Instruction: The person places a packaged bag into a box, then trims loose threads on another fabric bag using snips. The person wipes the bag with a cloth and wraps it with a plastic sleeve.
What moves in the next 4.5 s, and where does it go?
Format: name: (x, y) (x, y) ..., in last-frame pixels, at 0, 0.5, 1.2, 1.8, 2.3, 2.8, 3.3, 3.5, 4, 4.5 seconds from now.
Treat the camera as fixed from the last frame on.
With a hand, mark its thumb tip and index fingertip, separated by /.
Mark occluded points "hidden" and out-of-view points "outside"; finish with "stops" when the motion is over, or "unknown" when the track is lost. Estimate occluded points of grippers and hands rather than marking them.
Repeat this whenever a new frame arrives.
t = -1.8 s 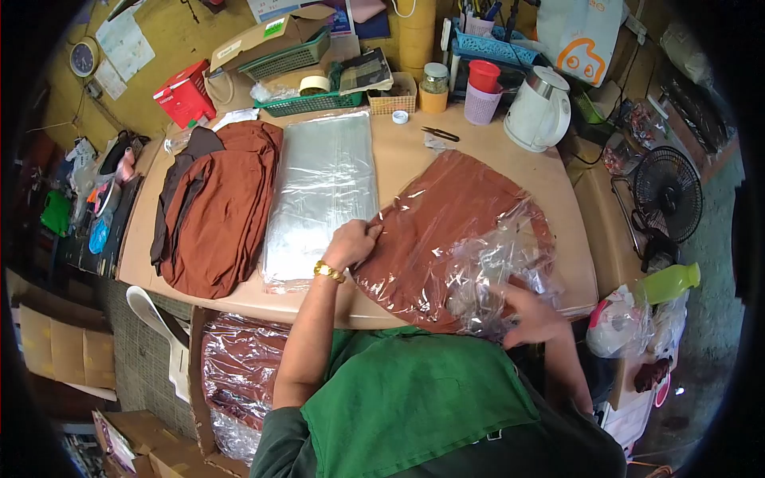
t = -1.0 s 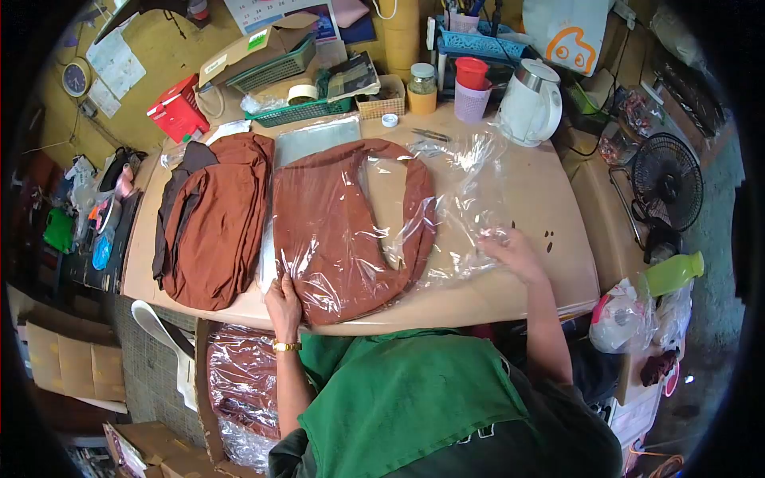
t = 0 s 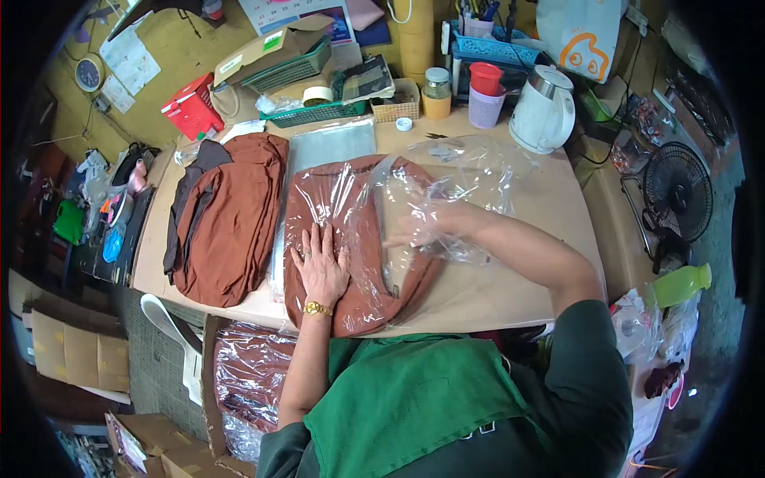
rust-brown bag in clear plastic sleeve: (371, 239) (368, 241) (354, 250) (335, 242) (360, 242) (355, 244) (362, 252) (365, 253) (365, 251) (366, 260)
left hand: (343, 250)/(326, 226) (362, 245)/(336, 214) (391, 210)/(352, 155) (400, 221)/(399, 190) (337, 254)/(314, 230) (282, 218)/(261, 202) (334, 235)/(312, 211) (333, 236)/(311, 213) (332, 232)/(307, 213) (338, 235)/(313, 213)
right hand: (402, 239)/(401, 235) (415, 231)/(400, 222) (324, 215)/(310, 185) (325, 229)/(315, 192) (344, 239)/(334, 206) (440, 284)/(441, 277) (496, 247)/(490, 237) (544, 217)/(547, 212) (525, 239)/(535, 242) (358, 245)/(356, 213)

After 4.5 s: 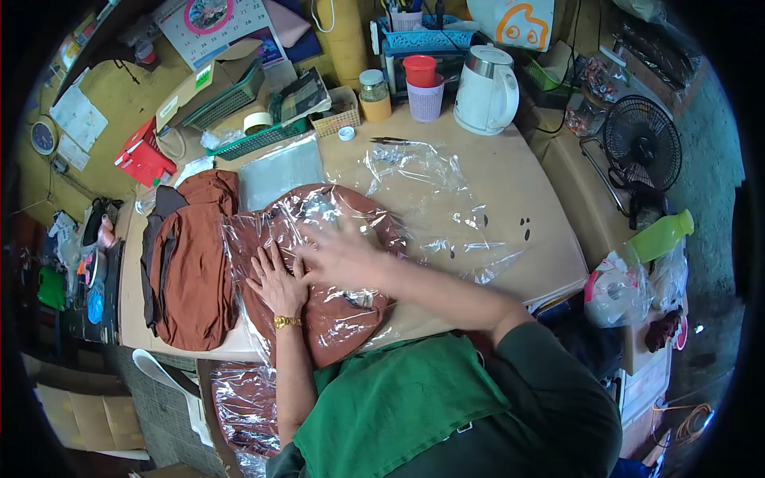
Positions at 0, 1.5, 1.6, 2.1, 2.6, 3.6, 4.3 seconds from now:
rust-brown bag in clear plastic sleeve: (329, 281) (299, 239) (305, 256) (320, 254) (322, 247) (313, 266) (306, 276)
left hand: (298, 259)/(271, 243) (235, 292)/(233, 276) (238, 301)/(234, 292) (291, 217)/(277, 199) (318, 205)/(302, 184) (286, 205)/(278, 204) (187, 173)/(187, 196)
right hand: (315, 269)/(307, 238) (481, 10)/(486, 16) (476, 133)/(483, 127) (465, 213)/(468, 209) (468, 211)/(471, 212) (479, 216)/(477, 219) (492, 186)/(493, 187)

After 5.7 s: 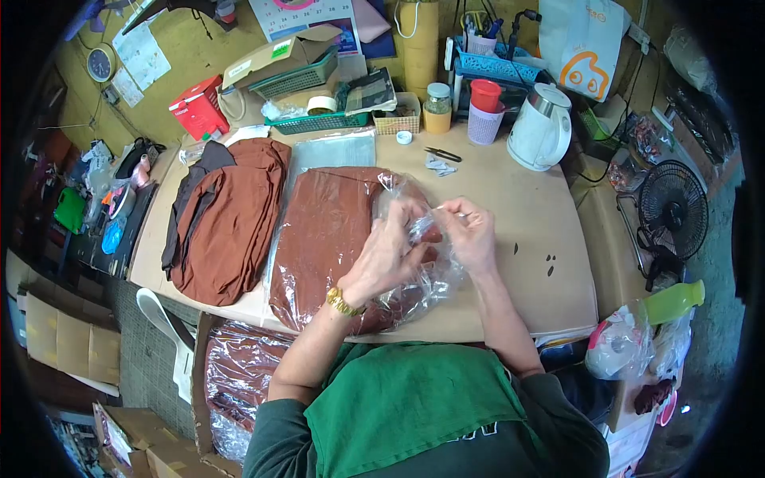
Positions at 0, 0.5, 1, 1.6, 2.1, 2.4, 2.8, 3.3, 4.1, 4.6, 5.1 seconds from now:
rust-brown bag in clear plastic sleeve: (353, 245) (346, 247) (343, 248) (349, 249) (344, 249) (344, 250) (344, 256) (346, 256) (344, 254) (348, 254) (382, 244)
left hand: (419, 247)/(420, 217) (410, 263)/(420, 252) (420, 260)/(423, 253) (422, 275)/(421, 269) (435, 270)/(418, 237) (431, 275)/(424, 256) (425, 271)/(425, 266) (425, 269)/(421, 262) (421, 268)/(417, 255) (436, 267)/(439, 251) (371, 239)/(358, 217)
right hand: (429, 218)/(429, 217) (426, 226)/(427, 222) (427, 229)/(420, 222) (450, 208)/(456, 194) (415, 248)/(413, 252) (432, 243)/(427, 251) (437, 247)/(435, 251) (428, 264)/(432, 261) (438, 258)/(439, 259) (446, 252)/(440, 259) (520, 226)/(520, 225)

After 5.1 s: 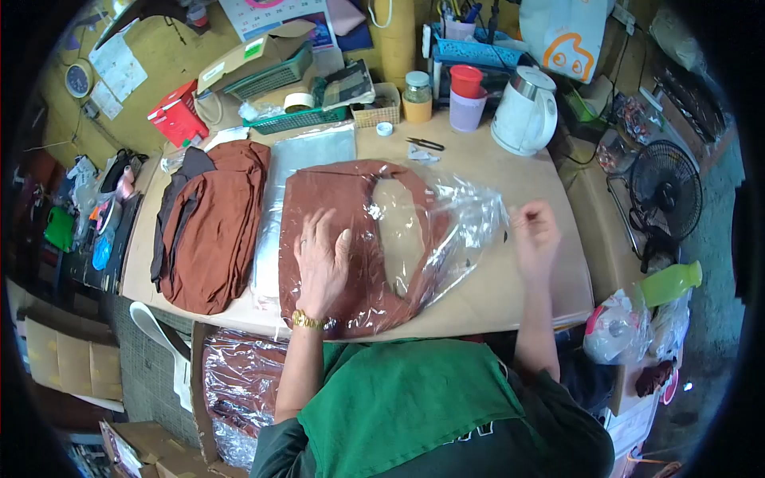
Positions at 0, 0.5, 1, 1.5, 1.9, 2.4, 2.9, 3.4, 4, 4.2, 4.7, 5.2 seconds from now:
rust-brown bag in clear plastic sleeve: (365, 243) (368, 241) (368, 241) (368, 245) (366, 244) (362, 242) (366, 242) (366, 243) (358, 242) (411, 220) (455, 226) (428, 233)
left hand: (353, 238)/(339, 216) (357, 254)/(334, 231) (356, 254)/(333, 232) (349, 257)/(327, 234) (347, 256)/(327, 233) (348, 256)/(327, 233) (350, 256)/(329, 232) (349, 254)/(329, 232) (457, 233)/(441, 205) (408, 95)/(415, 91) (300, 262)/(310, 248) (265, 296)/(255, 279)
right hand: (508, 215)/(508, 214) (473, 245)/(485, 232) (476, 241)/(483, 231) (542, 234)/(548, 234) (449, 217)/(457, 219) (463, 206)/(464, 199) (496, 172)/(497, 171) (479, 226)/(489, 224) (469, 209)/(463, 193) (495, 210)/(480, 202) (529, 214)/(541, 190) (466, 194)/(475, 183)

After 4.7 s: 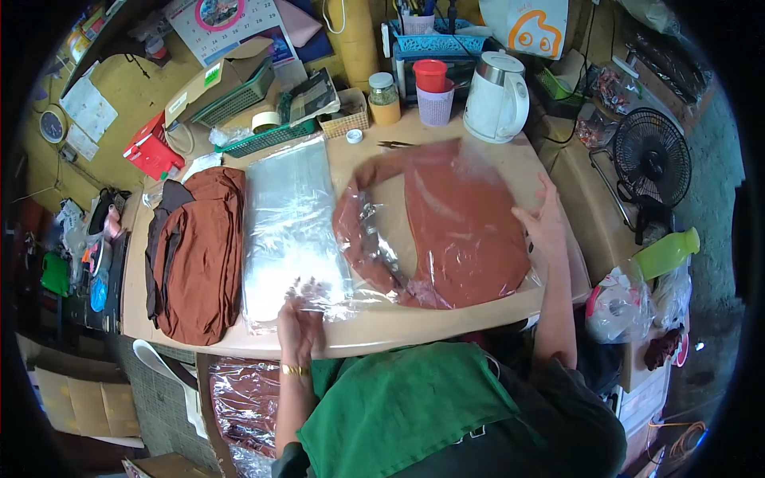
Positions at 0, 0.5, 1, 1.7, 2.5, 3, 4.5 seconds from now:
rust-brown bag in clear plastic sleeve: (433, 229) (400, 242) (400, 242) (421, 242) (408, 240) (403, 258) (261, 408)
left hand: (283, 285)/(293, 269) (256, 322)/(245, 306) (248, 230)/(246, 232) (416, 256)/(389, 213) (344, 255)/(324, 232) (292, 264)/(280, 268) (270, 465)/(268, 469)
right hand: (509, 206)/(520, 178) (443, 193)/(451, 179) (423, 182)/(434, 158) (410, 180)/(420, 159) (406, 186)/(414, 161) (465, 189)/(479, 169) (312, 286)/(307, 282)

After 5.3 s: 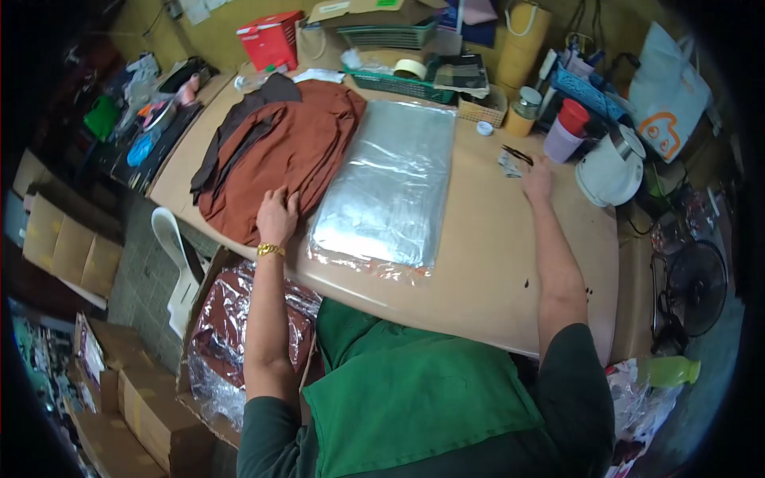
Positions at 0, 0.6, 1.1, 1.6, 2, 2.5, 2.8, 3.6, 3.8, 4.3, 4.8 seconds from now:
rust-brown bag with dark lining: (275, 161) (279, 155) (428, 244) (487, 246) (471, 250) (448, 247) (452, 249) (450, 254) (451, 254) (475, 258) (481, 262)
black thread snips: (518, 154) (524, 163) (563, 207) (483, 225) (485, 243) (536, 228) (457, 213) (471, 220) (471, 221) (503, 236) (503, 235)
left hand: (295, 194)/(284, 187) (318, 156)/(321, 148) (388, 269)/(380, 237) (465, 306)/(483, 284) (441, 298)/(442, 249) (455, 310)/(464, 267) (456, 330)/(468, 292) (338, 223)/(341, 234) (283, 230)/(293, 221) (465, 278)/(475, 253) (300, 272)/(290, 258)
right hand: (529, 163)/(530, 153) (531, 168)/(533, 164) (551, 211)/(547, 227) (473, 240)/(486, 225) (476, 252)/(485, 229) (513, 226)/(515, 219) (459, 217)/(457, 215) (466, 218)/(462, 219) (465, 219)/(464, 220) (491, 231)/(486, 231) (494, 229)/(492, 236)

